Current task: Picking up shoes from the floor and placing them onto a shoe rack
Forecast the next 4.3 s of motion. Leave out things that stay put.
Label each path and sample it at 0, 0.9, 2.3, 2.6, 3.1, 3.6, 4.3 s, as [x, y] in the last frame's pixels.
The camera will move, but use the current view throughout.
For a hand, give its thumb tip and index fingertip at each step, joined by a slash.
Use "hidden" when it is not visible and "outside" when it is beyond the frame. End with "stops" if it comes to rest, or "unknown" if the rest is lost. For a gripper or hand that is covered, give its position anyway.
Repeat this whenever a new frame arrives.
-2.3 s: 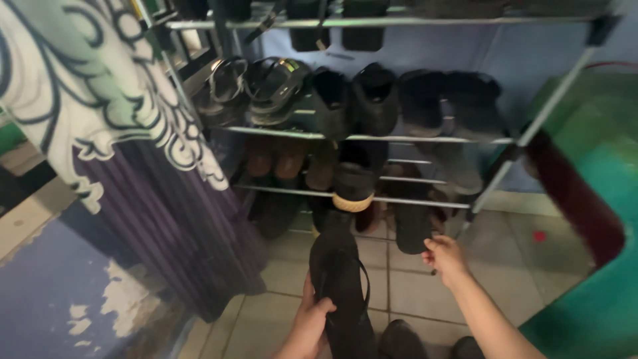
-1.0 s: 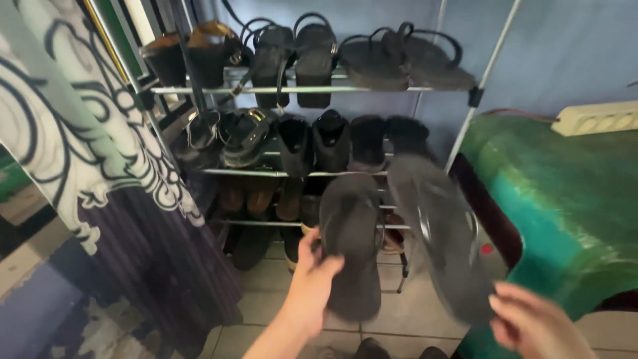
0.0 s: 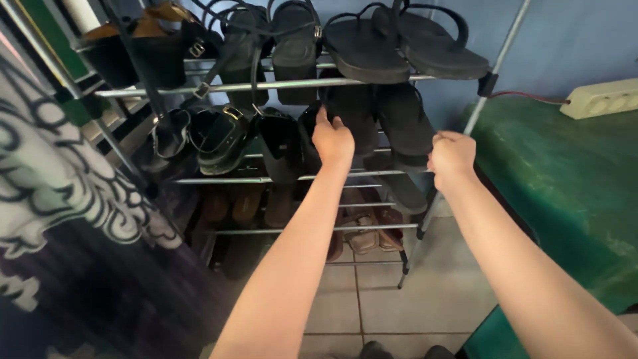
dark grey sandal: [399, 186] [404, 186] [409, 325] [410, 334] [407, 338] stops
black sneaker with tan sole: [302, 207] [302, 207] [319, 204] [335, 213] [314, 317] outside outside
brown flip-flop: [280, 203] [280, 203] [280, 203] [280, 203] [280, 203] [280, 203] [307, 228]
left hand: [336, 118]/[324, 108] [362, 168]/[368, 146] [320, 219]/[305, 204] [334, 240]/[317, 228] outside/[263, 338] outside outside
right hand: [437, 134]/[434, 134] [404, 195]/[404, 195] [410, 356]/[439, 341] outside/[434, 349] [413, 328]/[420, 320] [295, 206]/[310, 204] [334, 251]/[341, 242]

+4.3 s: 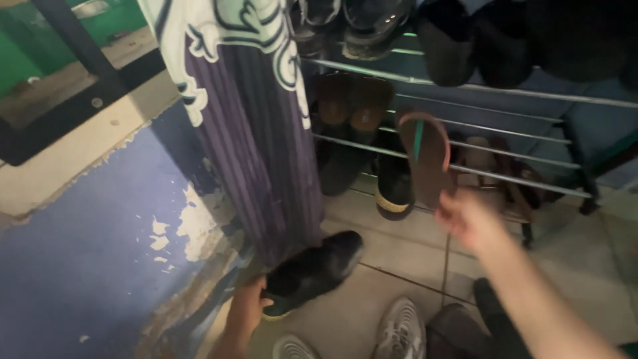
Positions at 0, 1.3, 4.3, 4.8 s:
black sneaker with tan sole: [311, 272] [297, 276] hidden hidden
black sneaker with tan sole: [395, 182] [405, 171] hidden hidden
brown flip-flop: [427, 160] [352, 293] hidden hidden
left hand: [271, 302]/[265, 288] [286, 320]/[280, 301] unknown
right hand: [442, 197]/[451, 190] [388, 196]/[419, 172] unknown

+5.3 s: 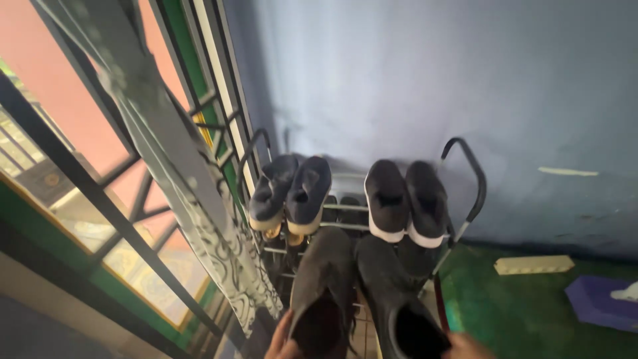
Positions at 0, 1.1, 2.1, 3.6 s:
black sneaker with tan sole: [322, 291] [294, 182] [269, 172] [317, 168]
black sneaker with tan sole: [396, 296] [338, 175] [334, 162] [334, 162]
navy sneaker with cream sole: [308, 192] hidden [319, 166] [285, 156]
left hand: [292, 334]/[301, 333] [275, 204]/[271, 194] [251, 197]/[247, 187] [267, 208]/[269, 205]
right hand: [442, 340]/[425, 326] [362, 199]/[364, 210] [322, 185]/[329, 182] [283, 188]/[297, 183]

